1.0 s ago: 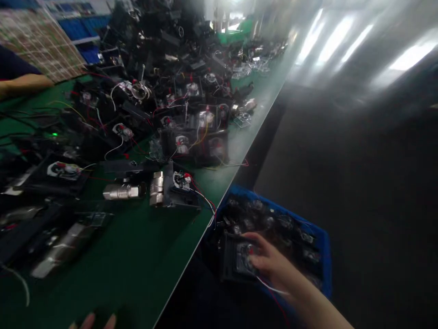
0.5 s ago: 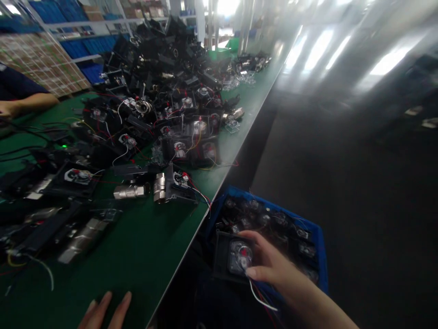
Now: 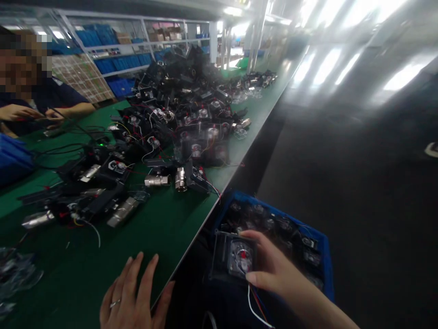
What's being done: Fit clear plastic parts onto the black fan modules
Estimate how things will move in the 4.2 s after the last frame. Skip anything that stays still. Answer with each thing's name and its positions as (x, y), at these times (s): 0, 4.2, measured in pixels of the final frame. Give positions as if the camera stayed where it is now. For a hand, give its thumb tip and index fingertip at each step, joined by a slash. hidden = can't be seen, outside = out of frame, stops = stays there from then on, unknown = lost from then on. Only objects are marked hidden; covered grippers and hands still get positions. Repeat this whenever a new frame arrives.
black fan module with metal valve: (115, 206) (126, 208)
left hand: (160, 284)/(153, 258) (111, 215)/(105, 211)
right hand: (250, 279)/(241, 237) (158, 215)/(165, 205)

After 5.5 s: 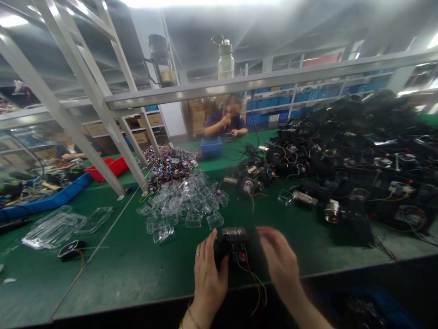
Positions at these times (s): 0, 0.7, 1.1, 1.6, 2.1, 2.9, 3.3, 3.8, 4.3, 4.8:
black fan module with metal valve: (232, 247) (232, 245) (233, 244) (234, 242) (235, 240) (235, 239) (235, 239) (235, 239) (223, 244) (224, 248)
left hand: (220, 253)/(216, 234) (229, 256)/(238, 251) (233, 255)/(238, 250) (235, 254)/(240, 254) (233, 253)/(237, 254) (234, 252)/(239, 253) (235, 253)/(238, 253) (235, 252)/(238, 254) (223, 256)/(228, 257) (217, 260)/(215, 244)
right hand: (263, 235)/(257, 233) (254, 258)/(246, 249) (252, 248)/(246, 251) (254, 247)/(249, 246) (253, 248)/(246, 246) (252, 246)/(248, 246) (252, 243)/(249, 249) (250, 242)/(249, 249) (238, 241)/(232, 244) (236, 266)/(235, 247)

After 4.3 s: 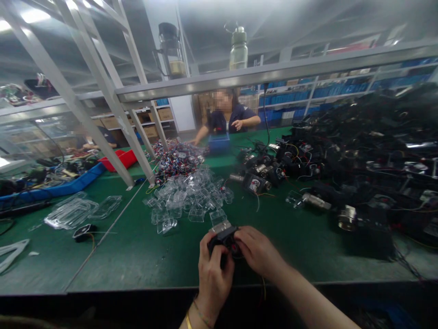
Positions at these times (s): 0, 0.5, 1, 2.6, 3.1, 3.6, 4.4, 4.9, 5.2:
clear plastic cover: (218, 218) (218, 218) (218, 218) (218, 218) (218, 218) (226, 212) (286, 269) (284, 267) (281, 266)
left hand: (223, 253)/(228, 255) (217, 257)/(216, 241) (217, 253)/(218, 234) (267, 264)/(270, 263) unknown
right hand: (240, 240)/(233, 243) (237, 264)/(236, 246) (244, 260)/(242, 266) unknown

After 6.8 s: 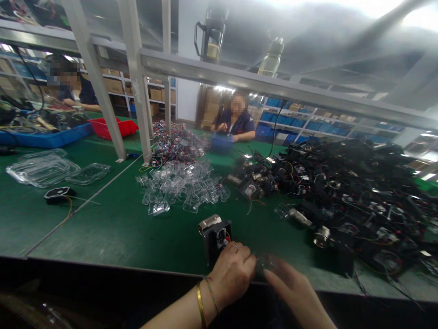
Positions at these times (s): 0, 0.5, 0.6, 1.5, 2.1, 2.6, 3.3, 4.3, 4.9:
clear plastic cover: (264, 267) (264, 268) (264, 268) (266, 264) (265, 264) (267, 263) (265, 263) (253, 265) (248, 277)
left hand: (250, 261)/(251, 267) (250, 262)/(250, 266) (249, 261)/(250, 264) (250, 264)/(249, 264) (251, 265)/(249, 264) (253, 264)/(253, 262) (249, 258)/(250, 262) (238, 259)/(243, 254) (235, 277)/(247, 263)
right hand: (265, 269)/(261, 258) (262, 275)/(259, 257) (261, 275)/(258, 257) (261, 270)/(259, 255) (261, 270)/(261, 257) (262, 268)/(262, 256) (261, 269)/(261, 256) (253, 271)/(251, 257) (242, 289)/(239, 260)

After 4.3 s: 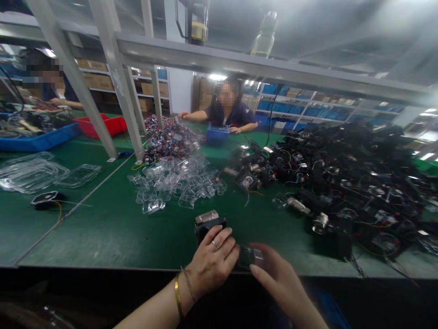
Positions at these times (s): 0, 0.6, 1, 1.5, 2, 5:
black fan module with metal valve: (211, 231) (212, 234) (217, 234) (221, 233) (222, 235) hidden
clear plastic cover: (251, 257) (245, 270) (233, 260) (226, 243) (224, 243) hidden
left hand: (235, 253)/(240, 247) (233, 270)/(244, 257) (231, 262)/(236, 243) (227, 246)/(228, 226) (220, 246)/(223, 222) unknown
right hand: (251, 263)/(249, 249) (240, 282)/(237, 254) (245, 259)/(235, 261) (240, 269)/(239, 284) (253, 277)/(248, 291) unknown

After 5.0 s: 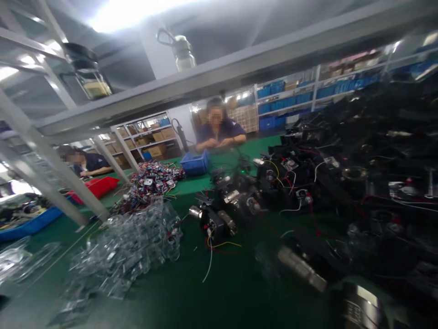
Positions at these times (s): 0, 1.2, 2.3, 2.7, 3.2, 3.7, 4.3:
black fan module with metal valve: (216, 224) outside outside outside outside stops

